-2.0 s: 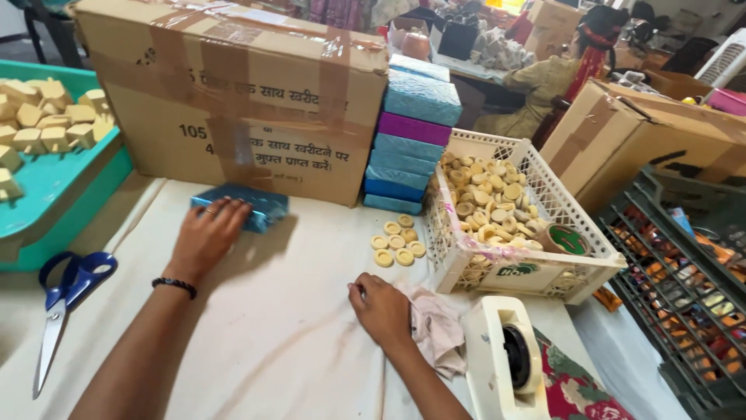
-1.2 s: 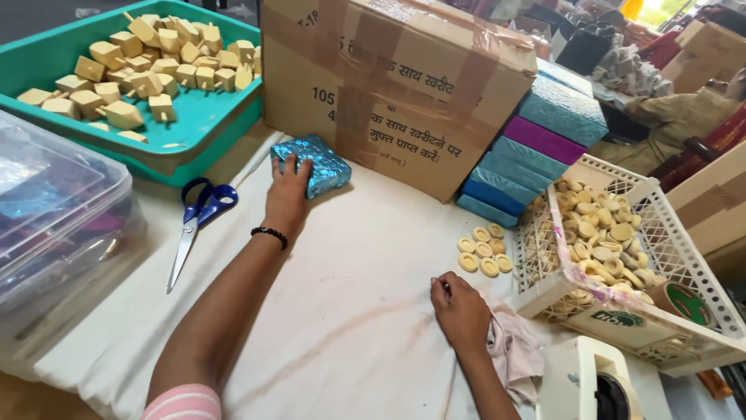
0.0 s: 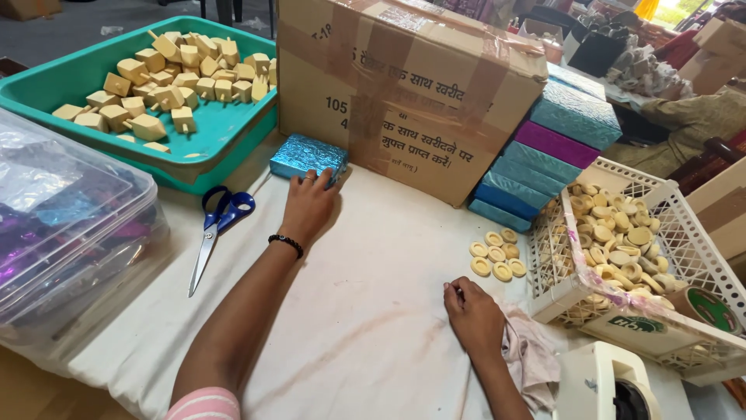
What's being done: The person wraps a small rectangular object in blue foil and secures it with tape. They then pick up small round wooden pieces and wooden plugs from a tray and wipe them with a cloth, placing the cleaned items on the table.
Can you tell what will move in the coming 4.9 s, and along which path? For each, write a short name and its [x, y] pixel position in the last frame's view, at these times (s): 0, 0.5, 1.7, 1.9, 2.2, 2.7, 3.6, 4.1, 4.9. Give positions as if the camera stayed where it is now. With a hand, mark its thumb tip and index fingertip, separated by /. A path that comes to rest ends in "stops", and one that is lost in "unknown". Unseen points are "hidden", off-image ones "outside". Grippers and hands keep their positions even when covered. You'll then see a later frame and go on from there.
blue foil-wrapped box: [309, 159] [297, 149] stops
pale pink cloth: [532, 354] [532, 354] [532, 354] [532, 354] [532, 354] [532, 354] [541, 378] [433, 343] [463, 361]
round wooden disc: hidden hidden hidden hidden hidden hidden [423, 296] [435, 304] [455, 319]
left hand: [328, 194]/[333, 187] [318, 196]/[316, 174] [406, 231]/[410, 218] [492, 253]/[499, 237] [499, 271]/[503, 252] [486, 275]/[482, 265] [425, 308]/[430, 286] [422, 315]/[426, 307] [457, 324]/[456, 314]
right hand: [447, 285]/[454, 291] [448, 287]/[453, 292] [450, 288]/[455, 293] [451, 290]/[458, 296] [494, 270]/[488, 276] [491, 274]/[487, 282] [490, 327]/[501, 326] [444, 348]/[430, 323] [460, 327]/[466, 311]

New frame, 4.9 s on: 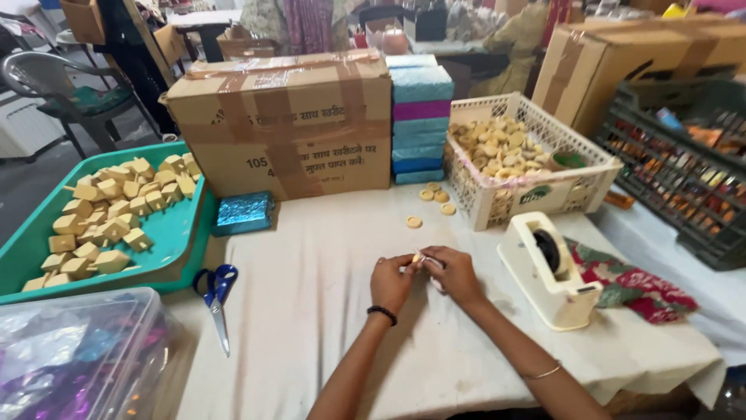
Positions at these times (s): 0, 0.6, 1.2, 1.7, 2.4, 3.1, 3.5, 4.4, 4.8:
pale pink cloth: [432, 278] [435, 277] [436, 283] [425, 284] [433, 297] [426, 291] [434, 290] [432, 289] [426, 292]

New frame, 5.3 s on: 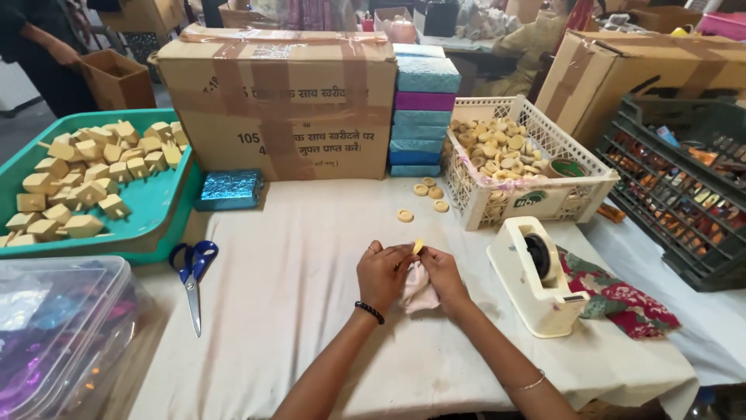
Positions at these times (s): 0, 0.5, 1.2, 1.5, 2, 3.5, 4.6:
round wooden disc: [417, 246] [415, 244] [422, 250] [420, 253] [420, 257] [313, 232] [303, 242]
left hand: [417, 255]/[412, 246] [414, 250]/[408, 246] [424, 261]/[416, 260] [420, 263]/[414, 260] [420, 265]/[414, 263] [314, 235]/[311, 241] [381, 248]/[388, 245]
right hand: [422, 246]/[410, 251] [425, 256]/[420, 236] [431, 258]/[427, 254] [427, 255]/[422, 249] [423, 260]/[413, 264] [409, 271]/[406, 267] [418, 257]/[415, 244]

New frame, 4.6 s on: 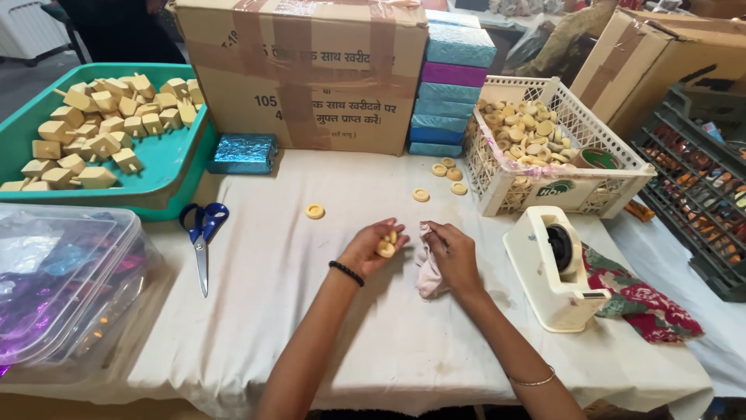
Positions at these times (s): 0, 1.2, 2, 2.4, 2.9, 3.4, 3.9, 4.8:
round wooden disc: [386, 249] [429, 227] stops
left hand: [389, 225]/[397, 223] [423, 233]/[420, 223] stops

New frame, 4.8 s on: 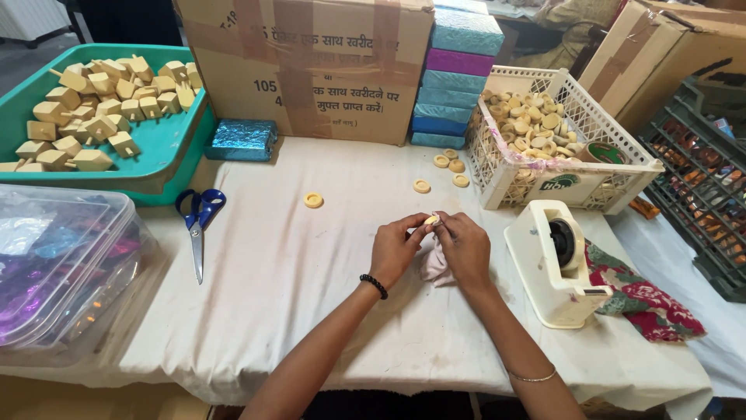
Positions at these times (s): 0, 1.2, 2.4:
round wooden disc: [431, 219] [342, 205] [342, 206]
left hand: [432, 226]/[430, 218] [349, 194]/[340, 184] [419, 220]/[422, 208]
right hand: [436, 224]/[436, 213] [426, 221]/[417, 225] [428, 227]/[431, 217]

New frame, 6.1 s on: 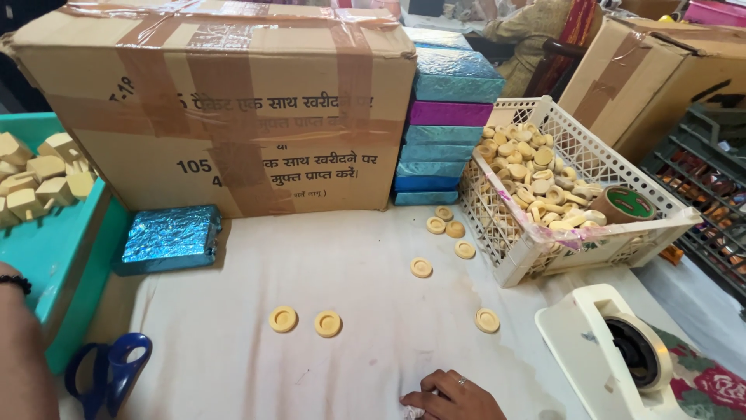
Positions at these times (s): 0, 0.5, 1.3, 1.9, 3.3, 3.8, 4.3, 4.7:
pale pink cloth: [414, 411] [418, 396] [445, 381] [477, 390] [409, 367] [416, 361] [472, 411] [478, 407]
wooden plug with peg: hidden hidden [391, 370] [450, 388] [424, 406] [419, 394] [390, 402] [399, 395]
right hand: [423, 417]/[409, 403] [432, 405]/[414, 392] [436, 365]/[426, 358] [485, 356]/[474, 329] [480, 414]/[496, 413] [473, 417]/[491, 406] [531, 374]/[492, 347] [516, 363]/[500, 340]

